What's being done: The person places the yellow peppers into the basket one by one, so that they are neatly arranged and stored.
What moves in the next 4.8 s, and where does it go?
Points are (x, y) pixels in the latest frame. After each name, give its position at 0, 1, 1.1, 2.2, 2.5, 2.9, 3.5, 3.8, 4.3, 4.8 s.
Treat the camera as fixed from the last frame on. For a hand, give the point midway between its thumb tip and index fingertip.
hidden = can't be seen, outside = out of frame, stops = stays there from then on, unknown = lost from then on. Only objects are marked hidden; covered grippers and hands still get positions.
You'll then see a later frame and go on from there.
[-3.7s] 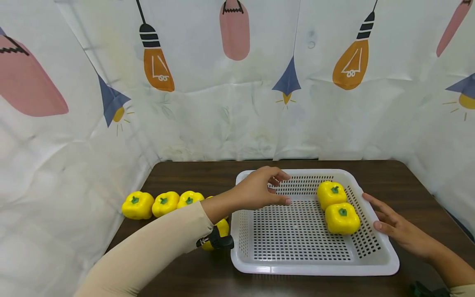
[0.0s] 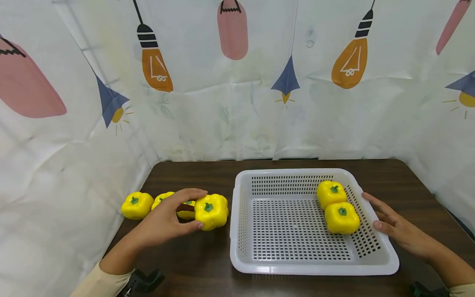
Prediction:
yellow bell pepper: (212, 212) (245, 207) (253, 209) (296, 233) (306, 241) (318, 244) (331, 246) (339, 247) (347, 247) (350, 247)
left hand: (196, 212) (233, 207) (241, 210) (287, 235) (298, 242) (311, 246) (324, 248) (332, 249) (342, 249) (346, 248)

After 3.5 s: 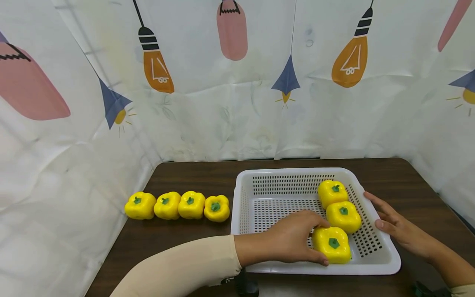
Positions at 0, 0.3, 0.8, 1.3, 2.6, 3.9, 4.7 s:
yellow bell pepper: (331, 245) (340, 246) (348, 246) (351, 246) stops
left hand: (325, 248) (333, 248) (342, 248) (347, 247) (345, 250) (334, 232) (285, 206)

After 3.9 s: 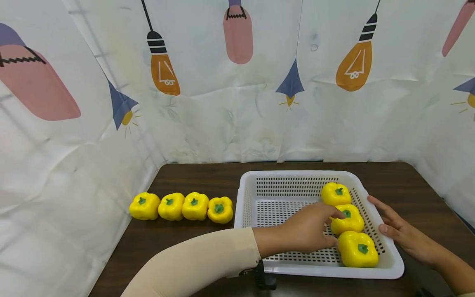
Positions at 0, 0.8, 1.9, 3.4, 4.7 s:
left hand: (337, 235) (289, 208) (198, 193) (144, 196) (135, 198)

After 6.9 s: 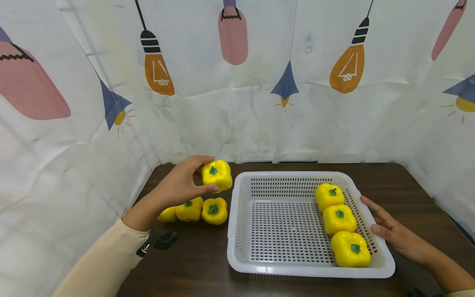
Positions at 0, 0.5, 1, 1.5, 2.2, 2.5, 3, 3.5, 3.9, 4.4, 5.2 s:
yellow bell pepper: (217, 176) (234, 177) (253, 177) (269, 178) (287, 183) (291, 186) (296, 193) (301, 195) (303, 198) stops
left hand: (207, 175) (227, 176) (246, 175) (263, 176) (283, 181) (287, 184) (292, 191) (296, 195) stops

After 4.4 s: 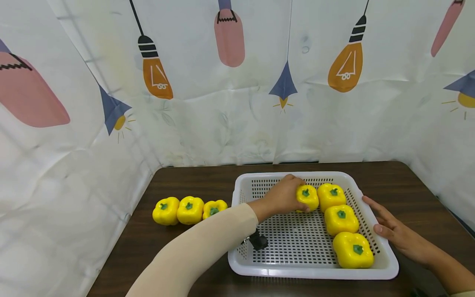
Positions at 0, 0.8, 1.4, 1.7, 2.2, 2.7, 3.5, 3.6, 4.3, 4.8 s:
yellow bell pepper: (165, 211) (165, 211) (165, 211) (165, 211) (165, 211) (165, 211) (165, 211) (165, 211) (162, 211) (159, 197)
left hand: (302, 198) (301, 196) (282, 177) (263, 179) (234, 187) (202, 190) (161, 199) (159, 202) (155, 210) (149, 195)

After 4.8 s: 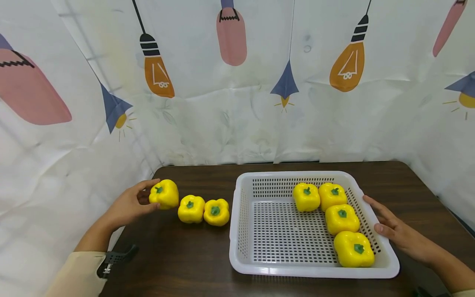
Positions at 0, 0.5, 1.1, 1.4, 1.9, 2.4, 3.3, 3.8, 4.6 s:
yellow bell pepper: (164, 195) (169, 182) (190, 179) (202, 182) (222, 185) (245, 190) (281, 198) (297, 201) (311, 211)
left hand: (150, 194) (154, 182) (177, 180) (189, 182) (210, 185) (234, 192) (272, 199) (288, 203) (302, 212)

